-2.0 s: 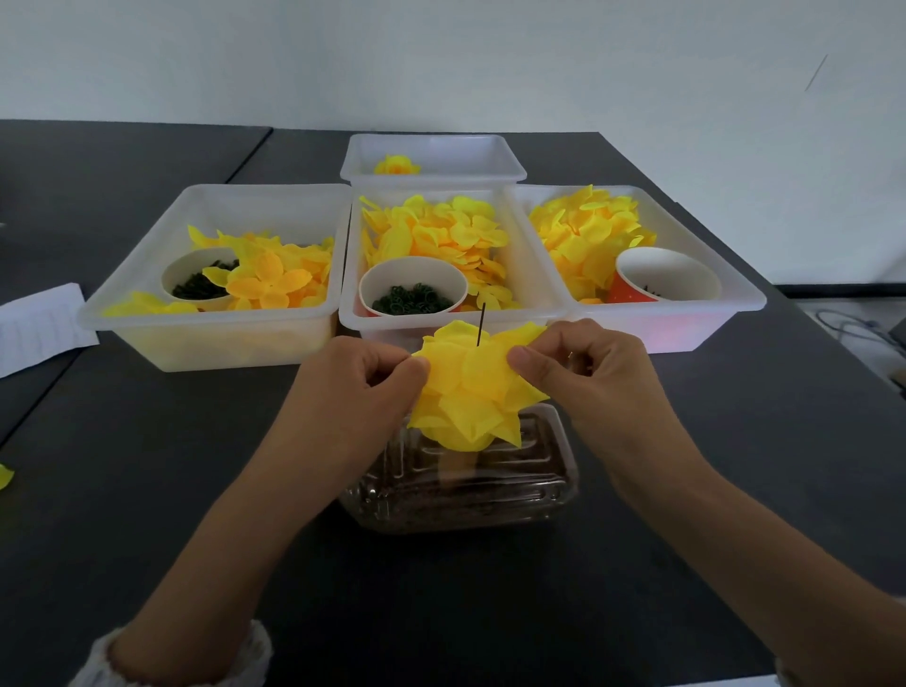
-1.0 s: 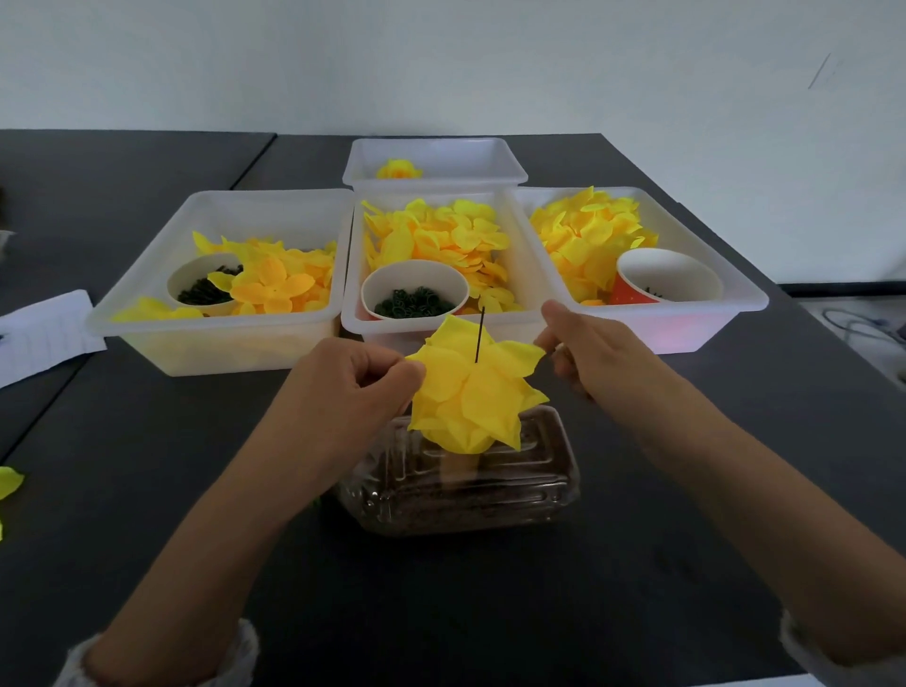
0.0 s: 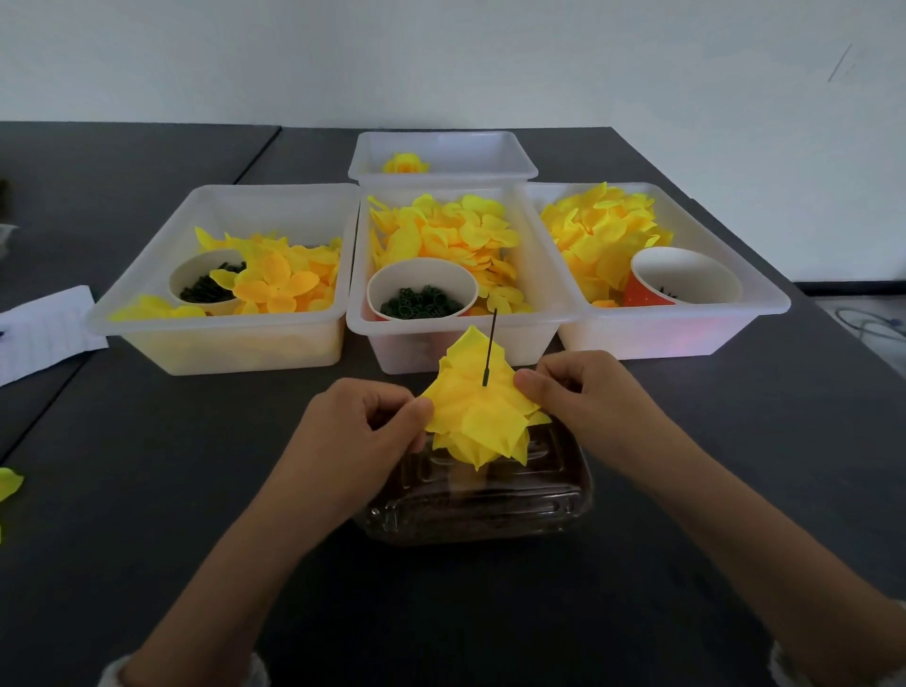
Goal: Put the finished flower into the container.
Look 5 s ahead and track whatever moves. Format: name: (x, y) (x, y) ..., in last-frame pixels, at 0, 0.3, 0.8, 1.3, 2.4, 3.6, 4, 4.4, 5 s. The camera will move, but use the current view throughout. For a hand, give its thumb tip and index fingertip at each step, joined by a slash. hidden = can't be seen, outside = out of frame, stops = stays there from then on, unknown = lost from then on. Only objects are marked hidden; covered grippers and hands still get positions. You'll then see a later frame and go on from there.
layered yellow fabric flower: (483, 401) (483, 400) (506, 399) (497, 400) stops
green star-shaped plastic calyx: hidden hidden hidden hidden (682, 242) (675, 274) (685, 268) hidden hidden
left hand: (431, 398)/(423, 452) (430, 381)/(402, 450) (516, 432)/(533, 355) (505, 451)/(507, 379) (509, 426)/(515, 376) (506, 427)/(515, 375) (507, 425)/(517, 375) (509, 429)/(516, 379) (512, 431)/(520, 384)
right hand: (512, 370)/(547, 414) (517, 356)/(543, 406) (697, 237)/(676, 268) (656, 285)/(649, 297) (698, 238)/(684, 247) (673, 250)/(705, 268) (697, 251)/(706, 266) (698, 270)/(680, 264) (669, 269)/(662, 282)

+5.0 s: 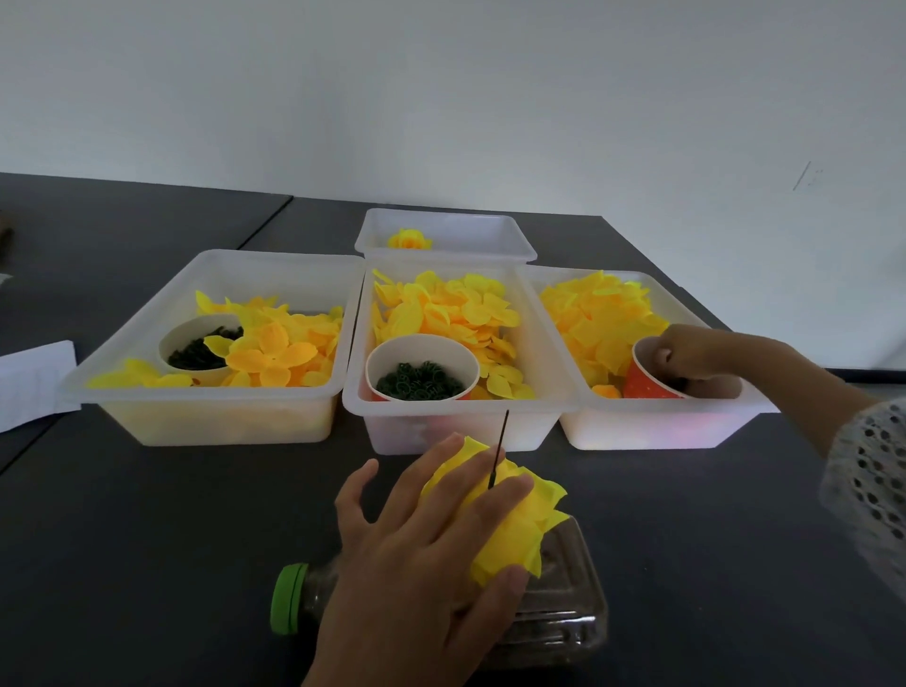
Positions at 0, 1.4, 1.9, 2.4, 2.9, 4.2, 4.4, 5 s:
layered yellow fabric flower: (505, 510) (506, 513) (505, 513) (504, 513) (505, 513) (492, 518) (487, 518) (478, 515)
green star-shaped plastic calyx: hidden (583, 320) (518, 400) (510, 417) (511, 422) (494, 486) (490, 498) (486, 497)
left hand: (521, 545)/(527, 484) (521, 546)/(526, 487) (518, 546)/(523, 482) (519, 545)/(523, 482) (517, 544)/(523, 482) (493, 588)/(543, 526) (379, 540)/(437, 488) (394, 540)/(419, 515)
right hand: (668, 358)/(662, 370) (524, 255)/(549, 290) (439, 328)/(465, 374) (431, 362)/(457, 400) (436, 358)/(460, 401) (475, 473)/(487, 473) (470, 484)/(482, 481) (473, 489)/(483, 487)

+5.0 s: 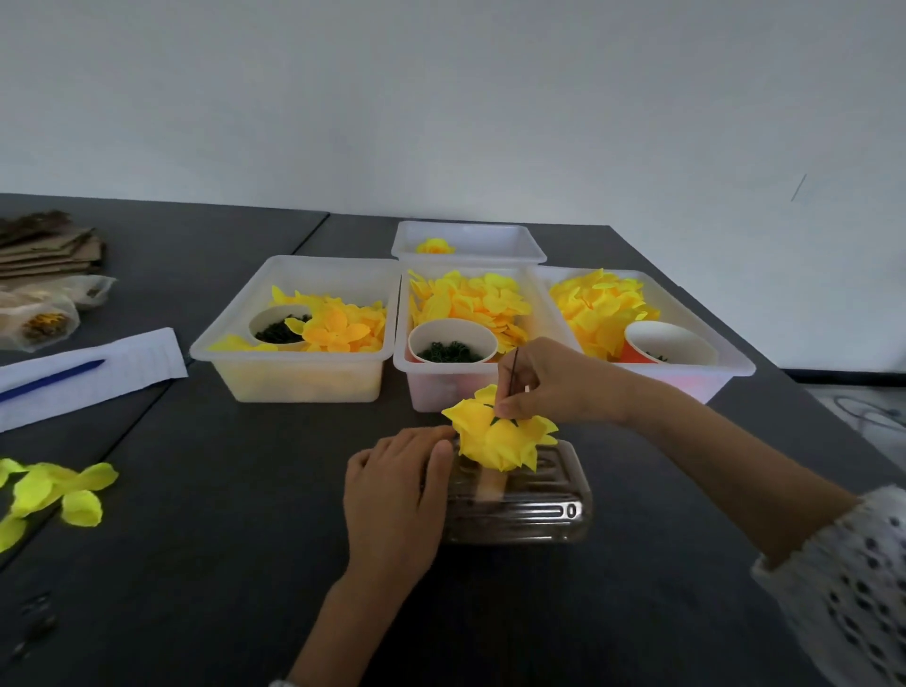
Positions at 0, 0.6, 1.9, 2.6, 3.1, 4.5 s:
layered yellow fabric flower: (498, 429) (498, 428) (600, 242) (454, 236) (420, 295) hidden
left hand: (440, 440)/(456, 435) (448, 453)/(451, 437) (423, 295)/(441, 283) (388, 329)/(388, 307) (402, 282)/(424, 278) unknown
right hand: (495, 412)/(502, 409) (500, 398)/(502, 397) (592, 254)/(581, 239) (457, 241)/(454, 235) (493, 226)/(465, 231) unknown

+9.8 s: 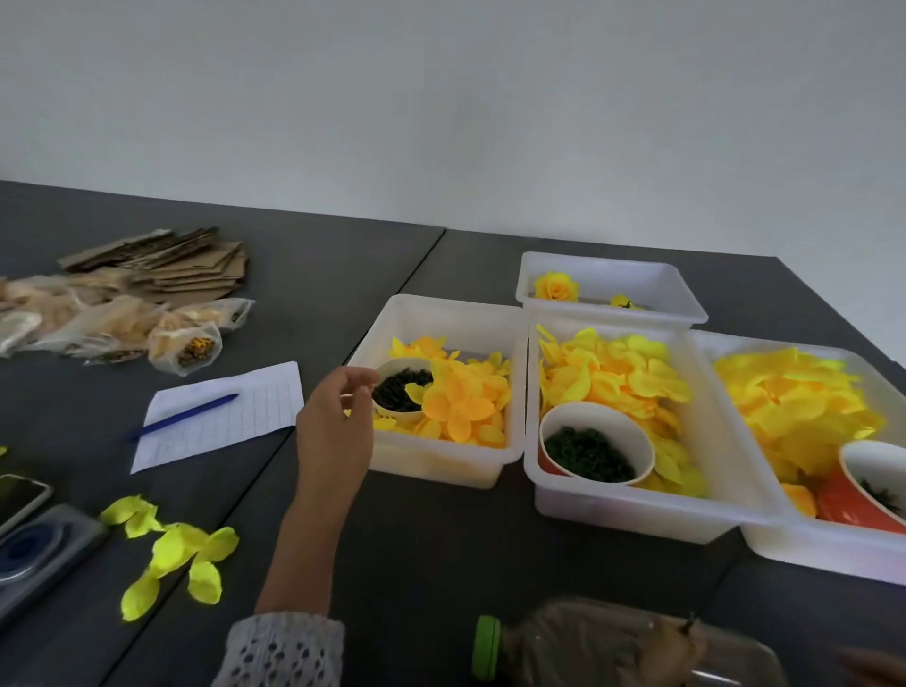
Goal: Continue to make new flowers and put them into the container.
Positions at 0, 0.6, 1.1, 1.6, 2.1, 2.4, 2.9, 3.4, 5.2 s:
small dark green plastic flower center: hidden hidden hidden (698, 449) (742, 538) (737, 533) (724, 521) (689, 610) (682, 624)
orange-yellow petal piece: (457, 404) (457, 404) (457, 404) (457, 404) (457, 404) (457, 404) (457, 404) (457, 404) (517, 336)

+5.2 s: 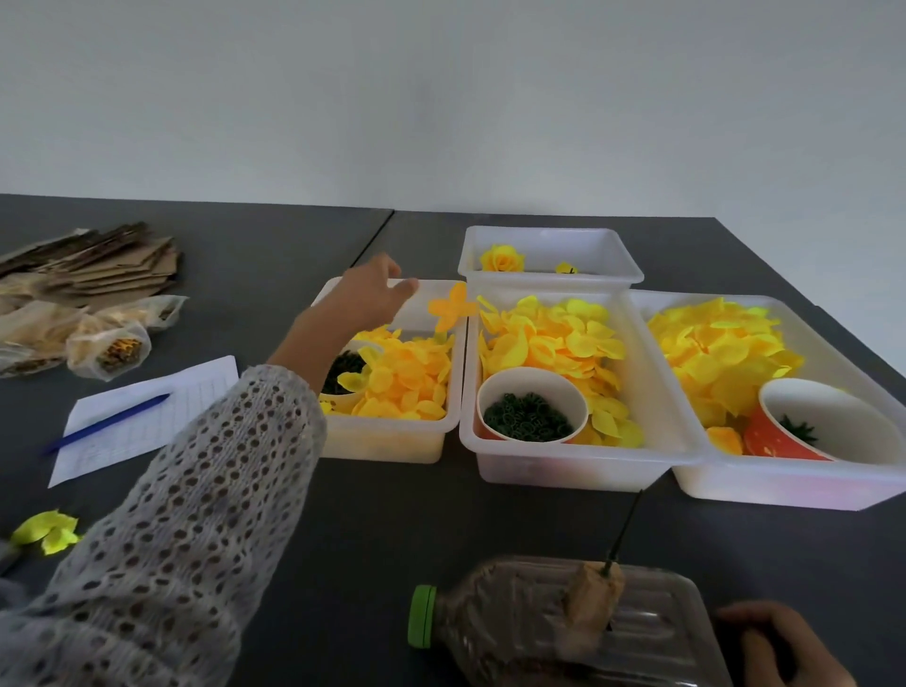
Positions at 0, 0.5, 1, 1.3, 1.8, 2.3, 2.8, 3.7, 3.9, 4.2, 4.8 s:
yellow four-lobed petal piece: hidden hidden (396, 340) (399, 310) (534, 374) (686, 533) (643, 555) (633, 666) outside (653, 514) (634, 486)
orange-yellow petal piece: (452, 307) (422, 345) hidden hidden hidden hidden hidden hidden hidden hidden hidden
left hand: (412, 280)/(398, 275) (385, 359)/(402, 338) (388, 323)/(390, 301) (391, 289)/(377, 238) (517, 344)/(508, 281) (659, 505)/(629, 396) (603, 533)/(639, 484) (626, 615)/(636, 550) (606, 658)/(616, 577) (628, 490)/(624, 437) (597, 474)/(600, 432)

